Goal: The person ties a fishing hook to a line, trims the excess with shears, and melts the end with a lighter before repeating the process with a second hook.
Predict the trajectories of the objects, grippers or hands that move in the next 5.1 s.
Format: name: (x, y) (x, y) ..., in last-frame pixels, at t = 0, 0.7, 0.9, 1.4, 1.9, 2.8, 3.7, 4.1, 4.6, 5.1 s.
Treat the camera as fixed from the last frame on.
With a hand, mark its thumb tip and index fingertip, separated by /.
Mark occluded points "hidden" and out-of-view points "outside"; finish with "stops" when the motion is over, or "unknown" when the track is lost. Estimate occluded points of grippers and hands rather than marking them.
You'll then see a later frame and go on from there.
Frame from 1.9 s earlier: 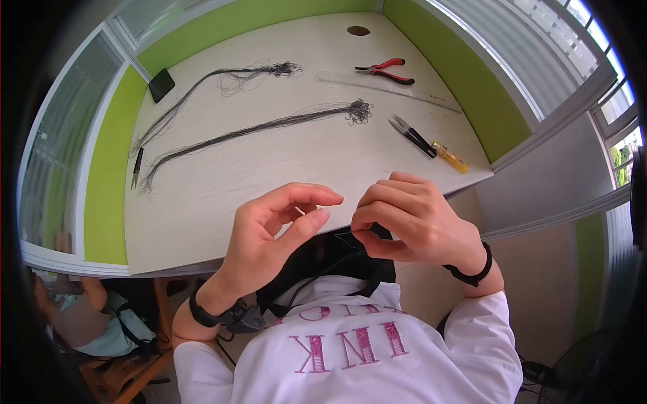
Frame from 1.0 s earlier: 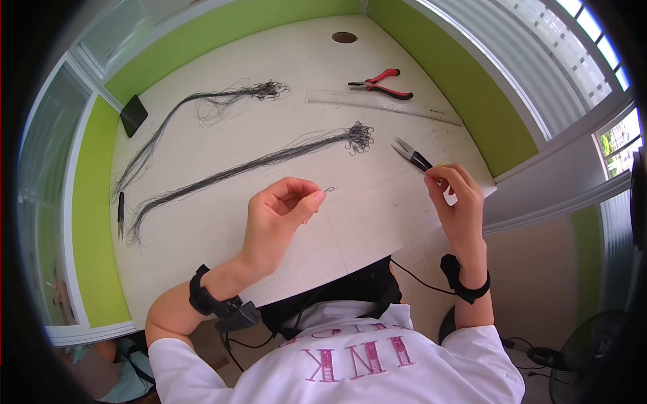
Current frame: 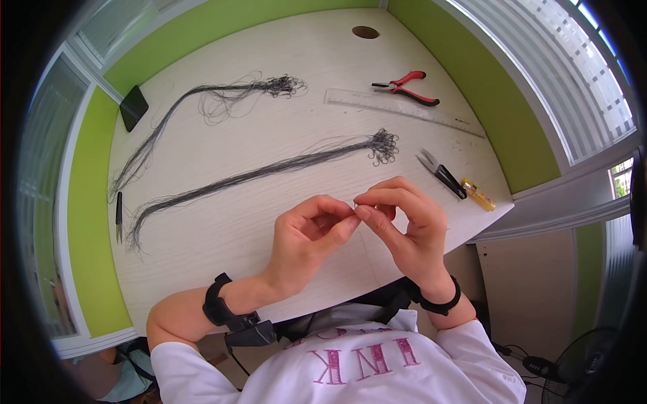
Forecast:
black thread shears: (443, 175) (443, 175) (443, 175) (443, 175) (443, 175) (434, 197) (388, 219) (385, 211) (369, 223) (370, 228)
fishing hook with line: (355, 208) (347, 201) (357, 203) (363, 213) (359, 210) (355, 205) (359, 208) (369, 205) (359, 215) (361, 214)
right hand: (362, 212)/(361, 200) (366, 216)/(366, 211) (378, 208)/(382, 203) (371, 213)/(372, 211) (378, 214)/(378, 208) (428, 214)/(433, 200) (374, 228)/(386, 214) (387, 220)/(380, 220) (378, 221)/(363, 236) (381, 222)/(362, 246)

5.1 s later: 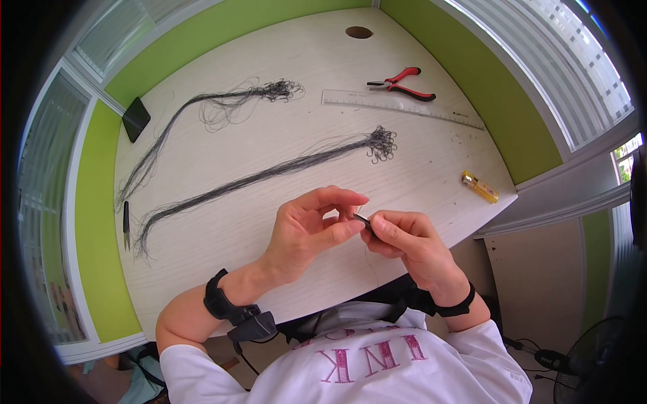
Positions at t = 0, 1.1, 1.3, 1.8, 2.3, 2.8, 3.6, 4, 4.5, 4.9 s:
black thread shears: (369, 224) (372, 228) (372, 234) (370, 235) (370, 233) (368, 227) (358, 223) (356, 220) (394, 208) (401, 199)
fishing hook with line: (359, 210) (354, 215) (358, 221) (357, 217) (356, 214) (355, 204) (347, 192) (346, 192) (339, 186) (344, 191)
left hand: (354, 231)/(359, 201) (353, 231)/(355, 225) (352, 234)/(353, 227) (356, 234)/(353, 229) (351, 233)/(353, 223) (346, 220)/(351, 214) (335, 204)/(339, 199) (336, 207)/(342, 200) (332, 200)/(337, 198) (339, 204)/(344, 202)
right hand: (378, 217)/(362, 242) (381, 216)/(367, 248) (379, 219)/(364, 254) (379, 222)/(365, 258) (378, 219)/(362, 255) (374, 213)/(362, 244) (365, 203)/(356, 234) (363, 201)/(357, 233) (407, 186)/(386, 216) (399, 215)/(402, 188)

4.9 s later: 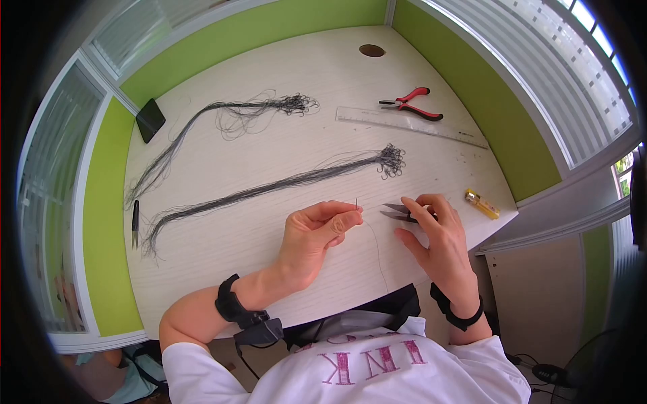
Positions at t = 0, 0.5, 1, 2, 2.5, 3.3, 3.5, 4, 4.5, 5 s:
black thread shears: (408, 213) (424, 205) stops
yellow lighter: (482, 204) (482, 204) (482, 204) (482, 204) (482, 204) (482, 204) (482, 204) (482, 204) (482, 204) (467, 210)
fishing hook with line: (357, 204) (369, 217) (382, 213) (362, 218) (362, 218) (372, 221) (370, 222) (373, 231) (376, 233) (363, 217)
left hand: (352, 216)/(357, 213) (361, 228)/(365, 221) (363, 231)/(366, 228) (360, 230)/(361, 227) (361, 229)/(361, 227) (363, 230)/(368, 217) (363, 230)/(366, 219) (370, 238)/(374, 222) (365, 235)/(371, 228) (358, 219)/(363, 220)
right hand: (406, 228)/(409, 203) (382, 224)/(380, 211) (389, 218)/(394, 214) (382, 226)/(388, 219) (386, 223)/(395, 219) (378, 229)/(381, 222) (376, 229)/(379, 223) (381, 234)/(383, 230) (408, 225)/(414, 216) (458, 217)/(467, 201)

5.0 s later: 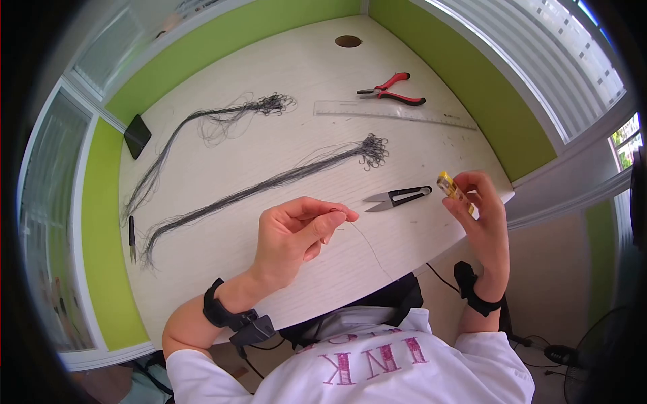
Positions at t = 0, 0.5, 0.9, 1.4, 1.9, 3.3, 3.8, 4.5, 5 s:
yellow lighter: (456, 195) (379, 206) (367, 202) (366, 215) (360, 218) (370, 226) (368, 240) (377, 243) (383, 228)
fishing hook with line: (341, 212) (338, 210) (330, 202) (333, 211) (335, 214) (336, 217) (338, 224) stops
left hand: (336, 215)/(342, 216) (333, 214)/(340, 216) (326, 205)/(330, 206) (330, 217)/(335, 218) (333, 221)/(336, 220) (333, 224)/(337, 222) (337, 230)/(339, 228) stops
right hand: (446, 203)/(455, 186) (389, 187)/(356, 212) (382, 168)/(350, 210) (373, 182)/(366, 231) (367, 188)/(363, 237) (363, 224)/(351, 208) (352, 238)/(355, 219) (363, 231)/(355, 221) (369, 226)/(362, 211)

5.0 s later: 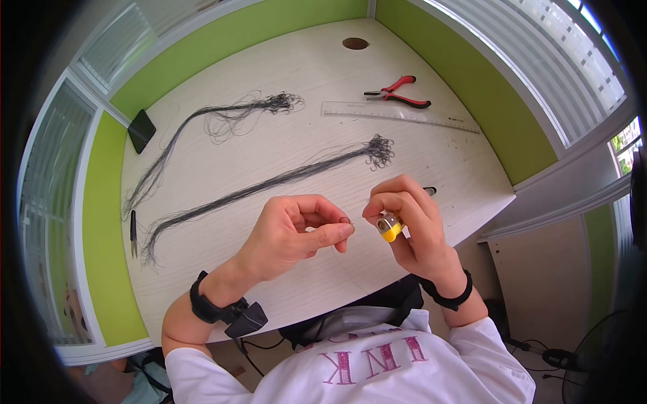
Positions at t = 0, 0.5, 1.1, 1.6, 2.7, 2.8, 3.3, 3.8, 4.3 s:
yellow lighter: (390, 226) (383, 236) (386, 228) (391, 256) (385, 137) (385, 139) (410, 133) (452, 226) (451, 238)
fishing hook with line: (347, 221) (349, 224) (348, 223) (351, 244) (384, 148) (384, 149) hidden hidden hidden
left hand: (347, 230)/(348, 227) (350, 230)/(351, 229) (349, 230)/(349, 228) (350, 248)/(353, 251) (150, 204)/(150, 212) (151, 205)/(150, 210) (150, 188)/(144, 178) (249, 87)/(249, 81) (254, 93)/(252, 93)
right hand: (376, 224)/(371, 208) (368, 230)/(364, 217) (370, 230)/(365, 213) (374, 251)/(364, 241) (388, 144)/(391, 138) (388, 145)/(393, 139) (403, 143)/(411, 138) (428, 235)/(434, 230) (430, 247)/(434, 242)

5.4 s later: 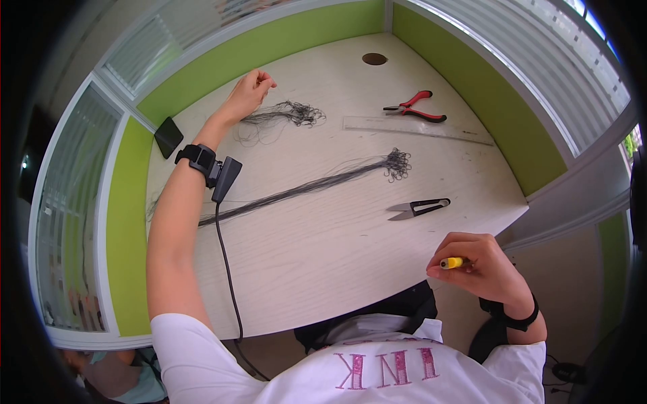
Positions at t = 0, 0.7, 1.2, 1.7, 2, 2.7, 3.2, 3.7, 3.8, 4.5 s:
yellow lighter: (454, 264) (447, 266) (447, 266) (446, 261) (428, 183) (445, 123) (463, 181) (474, 238) (444, 234) (417, 242)
fishing hook with line: hidden hidden (308, 124) (325, 139) (348, 159) (403, 139) (415, 196) (423, 251) (395, 248) (374, 243)
left hand: (272, 83)/(270, 86) (303, 120)/(301, 117) (307, 128)/(304, 127) (320, 139)/(315, 140) (338, 154)/(334, 156) (278, 136)/(274, 109) (274, 115)/(271, 113) (350, 204)/(360, 208) (367, 231)/(380, 235) (363, 247)/(365, 244)
right hand: (432, 274)/(435, 269) (428, 278)/(429, 272) (429, 278)/(429, 273) (424, 272)/(424, 266) (397, 204)/(399, 195) (412, 133)/(413, 138) unknown

